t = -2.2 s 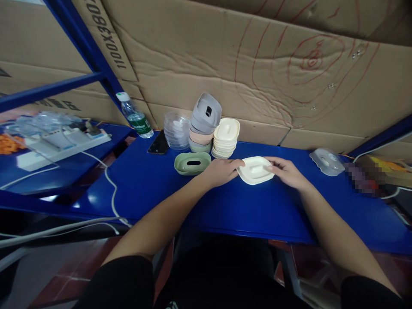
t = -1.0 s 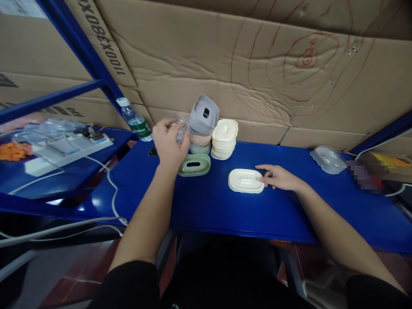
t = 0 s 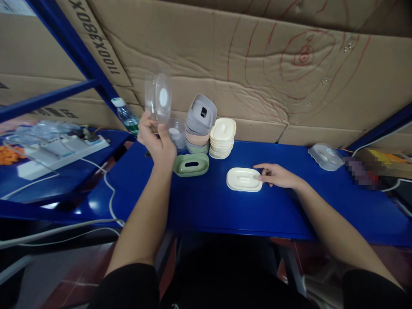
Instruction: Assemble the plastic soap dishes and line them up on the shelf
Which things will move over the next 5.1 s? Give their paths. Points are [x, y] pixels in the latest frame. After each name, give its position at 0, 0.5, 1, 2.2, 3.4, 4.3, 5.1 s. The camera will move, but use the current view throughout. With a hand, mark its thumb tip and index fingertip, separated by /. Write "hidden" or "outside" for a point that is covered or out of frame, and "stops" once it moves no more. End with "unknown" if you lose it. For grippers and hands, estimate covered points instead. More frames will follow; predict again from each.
green soap dish tray: [191, 164] [191, 164] [191, 164] [181, 162] [252, 163] [249, 169] [246, 181]
clear plastic lid: [158, 99] [256, 167] [250, 161] [255, 153] stops
left hand: [163, 126]/[162, 122] [229, 171]/[231, 169] [234, 166]/[235, 146] [221, 168]/[214, 164] [241, 172]/[232, 168] [236, 172]/[234, 162] [238, 191]/[232, 180]
right hand: [257, 179]/[252, 169] [263, 173]/[262, 155] [261, 170]/[264, 174] [264, 161]/[266, 159] [256, 175]/[263, 146] [263, 162]/[258, 161] [256, 169]/[252, 170]

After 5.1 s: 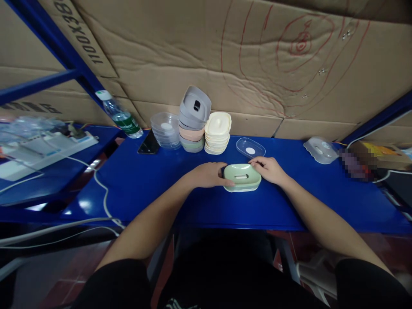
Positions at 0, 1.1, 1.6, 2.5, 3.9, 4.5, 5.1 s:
green soap dish tray: [242, 176] [239, 167] [238, 167] [235, 169] [225, 169] [229, 173] [231, 176]
clear plastic lid: [250, 147] [250, 147] [250, 147] [250, 147] [250, 147] [259, 145] [234, 165]
left hand: [234, 186]/[228, 175] [231, 179]/[228, 157] [229, 178]/[227, 157] [229, 186]/[229, 157] [219, 187]/[221, 154] [226, 175]/[225, 150] [228, 184]/[228, 151]
right hand: [252, 164]/[249, 165] [245, 181]/[244, 156] [244, 180]/[242, 156] [243, 183]/[240, 155] [255, 159]/[259, 146] [278, 134]/[272, 142] [246, 146]/[247, 152]

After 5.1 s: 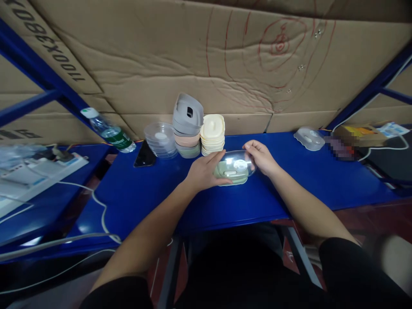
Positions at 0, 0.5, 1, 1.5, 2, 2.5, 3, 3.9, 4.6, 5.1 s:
green soap dish tray: [233, 174] [230, 172] [229, 173] [229, 171] [229, 170] [229, 170] [228, 169] [282, 138] [298, 141] [298, 142]
clear plastic lid: [235, 164] [230, 164] [229, 168] [229, 168] [229, 167] [229, 167] [228, 166] [282, 136] [298, 139] [299, 139]
left hand: [231, 183]/[226, 151] [226, 180]/[220, 152] [223, 185]/[221, 158] [223, 183]/[223, 157] [224, 182]/[223, 155] [224, 182]/[222, 156] [223, 179]/[221, 156] [222, 177]/[221, 161] [222, 177]/[221, 161] [221, 172]/[221, 158]
right hand: [243, 144]/[244, 150] [237, 181]/[230, 148] [234, 182]/[228, 155] [236, 185]/[227, 155] [235, 184]/[227, 154] [236, 185]/[228, 153] [233, 184]/[223, 158] [280, 143]/[281, 133] [271, 138]/[281, 131] [258, 145]/[265, 135]

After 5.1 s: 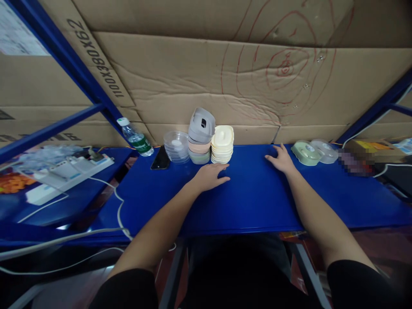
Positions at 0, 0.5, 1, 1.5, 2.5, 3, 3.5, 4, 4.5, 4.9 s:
cream soap dish base: [223, 136] [223, 136] [223, 137] [223, 134] [243, 142] [238, 144] [234, 153] [228, 166] [235, 192] [234, 196]
cream soap dish base: hidden hidden hidden hidden hidden [257, 177] [258, 177] [259, 153] stops
bunch of cream soap dish bases: hidden hidden hidden [225, 151] [225, 151] [244, 175] [238, 175] [242, 156] [238, 159] [238, 159]
left hand: [229, 179]/[229, 166] [223, 159]/[219, 144] [219, 152]/[218, 146] [219, 152]/[220, 151] [230, 161]/[229, 160] [226, 163]/[225, 160] unknown
right hand: [266, 156]/[273, 146] [258, 161]/[262, 150] [258, 162]/[260, 153] [258, 162]/[259, 154] [257, 154]/[263, 134] [244, 166]/[246, 149] [237, 191]/[231, 164] [237, 161]/[236, 146] [252, 160]/[251, 157] [244, 178]/[243, 172]

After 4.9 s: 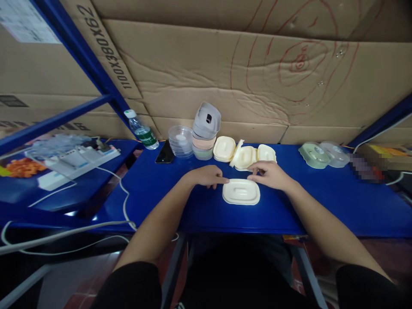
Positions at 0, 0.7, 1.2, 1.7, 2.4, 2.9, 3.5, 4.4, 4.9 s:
gray soap dish tray: [207, 119] [206, 119] [208, 110] [206, 95] [241, 170] [241, 186] [234, 187] stops
clear plastic lid: [180, 136] [180, 136] [180, 136] [180, 136] [180, 136] [180, 136] [180, 136] [178, 133] [194, 146]
left hand: [230, 182]/[218, 185] [211, 138]/[206, 124] [207, 133]/[202, 127] [209, 129]/[200, 128] [222, 165]/[227, 169] [231, 179]/[233, 180] [215, 163]/[212, 162] [181, 140]/[175, 138] unknown
right hand: [248, 177]/[247, 171] [243, 186]/[243, 184] [243, 184]/[242, 180] [246, 176]/[244, 169] [255, 168]/[252, 160] [254, 188]/[245, 176] [247, 190]/[240, 171] [248, 190]/[239, 176] [249, 180]/[245, 167]

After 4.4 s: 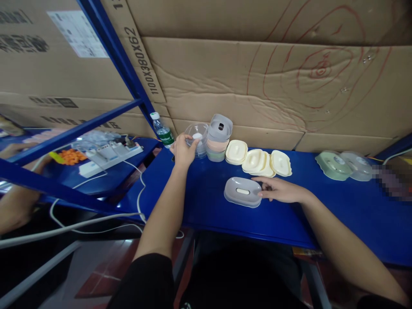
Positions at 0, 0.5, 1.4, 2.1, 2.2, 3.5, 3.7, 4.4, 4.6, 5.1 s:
gray soap dish tray: [243, 191] [243, 191] [243, 191] [242, 190] [242, 190] [316, 182] [310, 168] [312, 158] [316, 163] [316, 163]
clear plastic lid: [196, 135] [211, 149] [245, 182] [243, 185] [242, 185] [317, 178] [311, 165] [312, 154] [317, 159] [317, 159]
right hand: [258, 195]/[250, 181] [260, 185]/[256, 171] [257, 186]/[265, 193] [253, 182]/[267, 196] [253, 182]/[268, 196] [319, 192]/[319, 172] [309, 173]/[312, 160] [300, 152]/[310, 143] [272, 155]/[274, 147] [258, 172]/[257, 160]

